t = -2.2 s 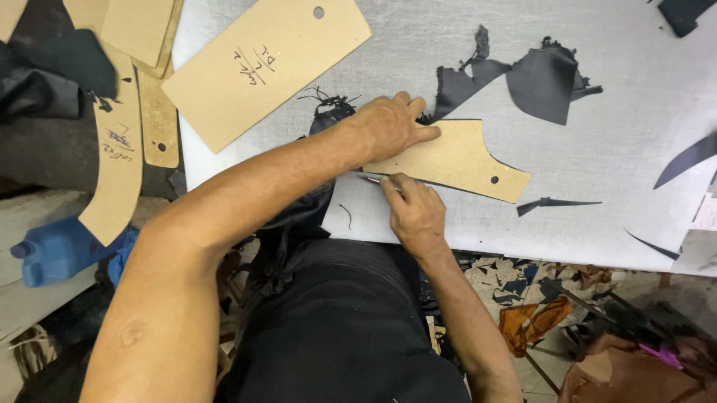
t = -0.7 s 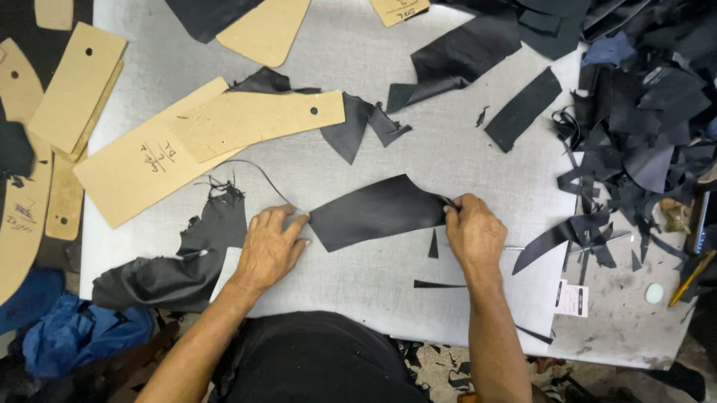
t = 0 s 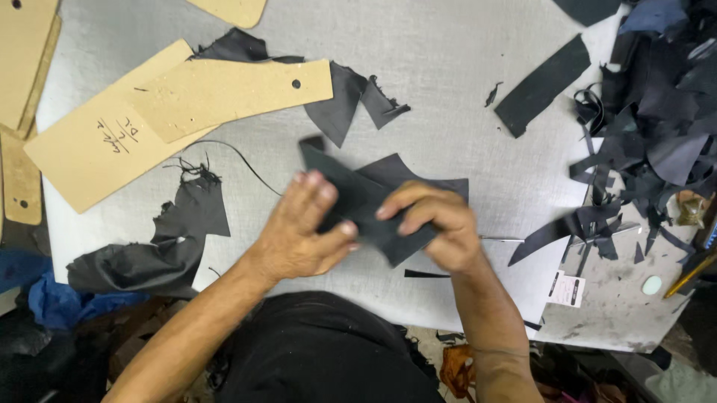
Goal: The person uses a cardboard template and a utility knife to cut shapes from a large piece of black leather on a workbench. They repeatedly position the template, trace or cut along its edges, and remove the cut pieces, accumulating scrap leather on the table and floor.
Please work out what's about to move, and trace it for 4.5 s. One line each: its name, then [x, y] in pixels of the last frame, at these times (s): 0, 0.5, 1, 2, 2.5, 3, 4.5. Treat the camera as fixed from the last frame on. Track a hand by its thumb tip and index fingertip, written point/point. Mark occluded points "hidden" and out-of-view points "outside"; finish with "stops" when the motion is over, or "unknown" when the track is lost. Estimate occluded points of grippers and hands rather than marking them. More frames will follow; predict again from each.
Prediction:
curved cardboard template: [230, 94] [230, 94] [230, 94] [233, 88] [221, 83] [109, 250] hidden
curved black leather panel: [403, 179] [393, 191] [380, 199] hidden hidden hidden hidden
curved black leather panel: [364, 204] [385, 196] [378, 202] hidden hidden hidden hidden
left hand: [350, 244]/[347, 209] [370, 252]/[374, 196] [313, 216]/[305, 210] [208, 131]/[193, 71] [221, 109]/[180, 61] [147, 288]/[145, 266] [216, 383]/[213, 371]
right hand: [412, 230]/[405, 231] [451, 206]/[475, 196] [436, 208]/[448, 208] [429, 255]/[428, 246] [342, 287]/[344, 276] [292, 295]/[294, 281] [298, 338]/[294, 327]

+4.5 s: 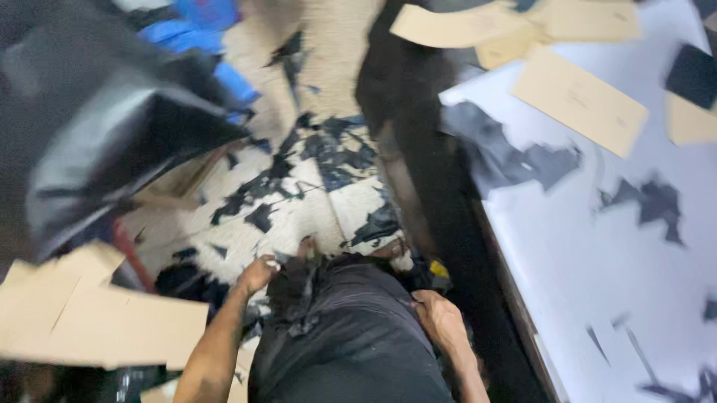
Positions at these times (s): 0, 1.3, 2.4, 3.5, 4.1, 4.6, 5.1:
metal utility knife: [639, 353] [527, 372] [557, 146] [634, 363] [670, 386] stops
pointed black leather scrap: [655, 205] [593, 274] hidden hidden hidden hidden hidden
small ragged black leather scrap: [618, 195] [563, 214] hidden hidden hidden hidden hidden
large ragged black leather piece: [504, 154] [504, 154] [486, 163] [638, 270] [619, 281] [605, 287] [593, 280]
left hand: [286, 260]/[284, 249] [584, 258]/[589, 247] [412, 156]/[403, 122] [613, 222]/[619, 197] [565, 245]/[566, 242] [570, 295]/[569, 282] [549, 340]/[578, 314]
right hand: [417, 304]/[416, 294] [516, 378]/[501, 391] [540, 167]/[558, 148] [602, 354]/[614, 352] [592, 347]/[599, 355] [573, 358]/[574, 364] [588, 364]/[597, 369]

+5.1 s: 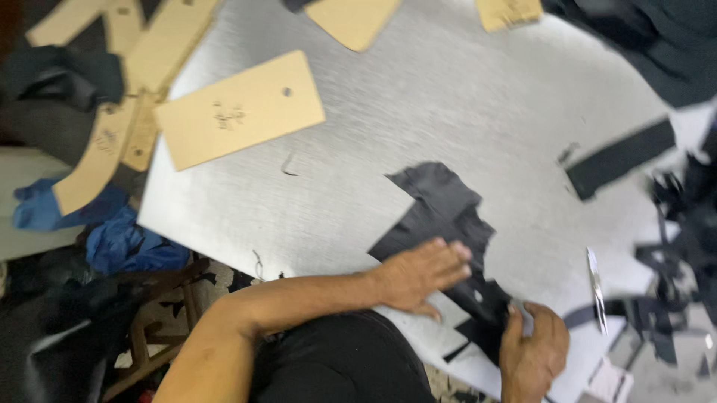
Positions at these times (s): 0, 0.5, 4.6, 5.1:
left hand: [443, 317]/[466, 261] [437, 200]/[449, 163] [213, 110]/[210, 87] [176, 151]/[160, 120]
right hand: [513, 305]/[525, 305] [425, 232]/[450, 199] unknown

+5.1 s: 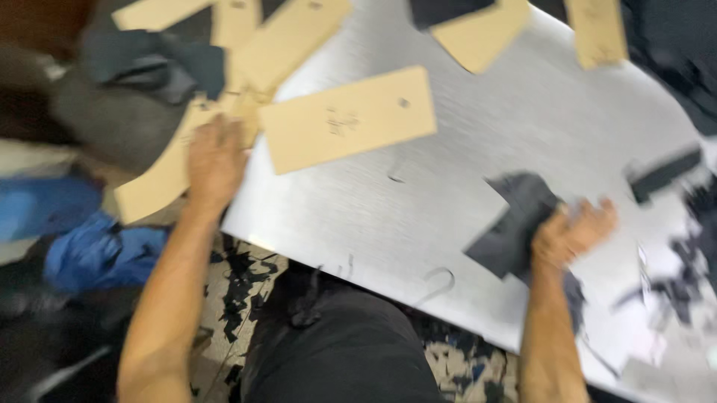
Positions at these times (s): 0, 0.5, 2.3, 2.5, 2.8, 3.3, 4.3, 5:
narrow rounded cardboard template: [247, 118] [247, 118] [247, 118] [247, 118] [247, 118] [244, 126] [347, 219] [524, 226]
left hand: [246, 152]/[236, 119] [349, 193]/[351, 164] [490, 233]/[502, 195] [489, 227]/[501, 190] [454, 194]/[468, 173] [239, 155]/[233, 142] [329, 259]/[313, 236] [472, 254]/[468, 227]
right hand: [558, 202]/[580, 195] [474, 285]/[516, 276] [562, 250]/[569, 259] [556, 253]/[562, 260] [542, 258]/[548, 263] [495, 276]/[500, 278] [470, 292]/[474, 296] [468, 298]/[473, 302]

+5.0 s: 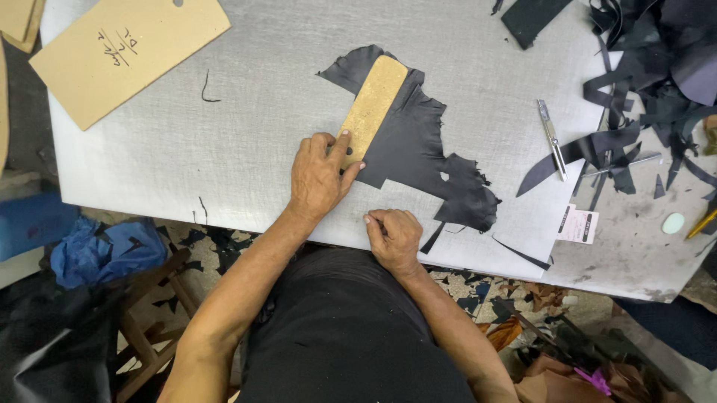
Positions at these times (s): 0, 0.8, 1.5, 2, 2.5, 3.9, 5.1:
metal utility knife: [551, 139] [551, 139] [547, 142] [483, 180] [502, 179] [483, 178] [339, 162]
large ragged black leather piece: [406, 129] [406, 129] [406, 129] [397, 123] [397, 117] stops
narrow rounded cardboard template: [371, 110] [373, 117] [373, 119] [392, 163] [386, 162] [391, 163] [405, 172]
left hand: [362, 166]/[345, 134] [360, 176]/[341, 139] [345, 173]/[335, 140] [342, 171]/[360, 152] [404, 226]/[406, 173] [391, 218]/[399, 179] [375, 159]/[424, 168]
right hand: [366, 216]/[372, 219] [384, 214]/[384, 212] [542, 153]/[545, 142] [471, 178]/[483, 189] [493, 184]/[507, 181] [495, 194]/[489, 178] [367, 190]/[357, 168]

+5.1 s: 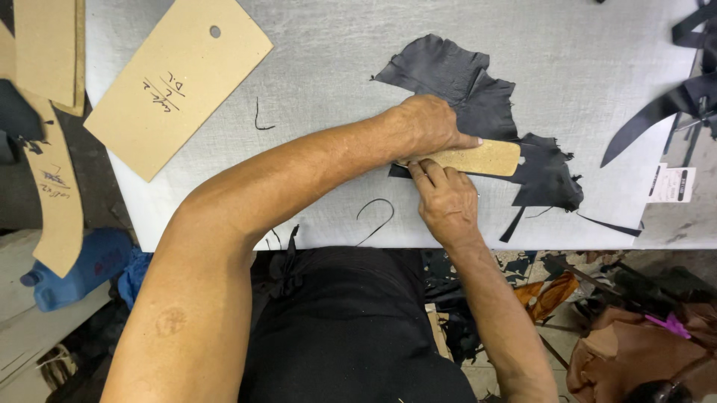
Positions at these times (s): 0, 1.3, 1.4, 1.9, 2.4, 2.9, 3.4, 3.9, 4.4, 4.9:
metal utility knife: [408, 165] outside [673, 46] [437, 103] [473, 92] [521, 115] [529, 176] [544, 163] [365, 94] [514, 105]
large ragged black leather piece: [465, 95] [463, 92] [465, 91] [399, 113] [406, 110] [386, 107] [387, 95] stops
narrow rounded cardboard template: [465, 157] outside outside outside outside outside outside [398, 116] [401, 110] [404, 115]
left hand: [425, 146]/[478, 146] [406, 68]/[388, 52] [414, 67]/[397, 50] [351, 113]/[332, 101] [401, 151]/[390, 85] [469, 188]/[493, 120] [319, 18]/outside [432, 191]/[412, 128] [421, 184]/[393, 120] [416, 175]/[410, 132]
right hand: [425, 181]/[412, 161] [701, 66]/[714, 56] [636, 61]/[652, 51] [442, 111]/[453, 107] [465, 92]/[470, 93] [513, 104]/[522, 108] [523, 171]/[549, 170] [540, 169]/[558, 152] [393, 104]/[377, 87] [528, 118]/[519, 101]

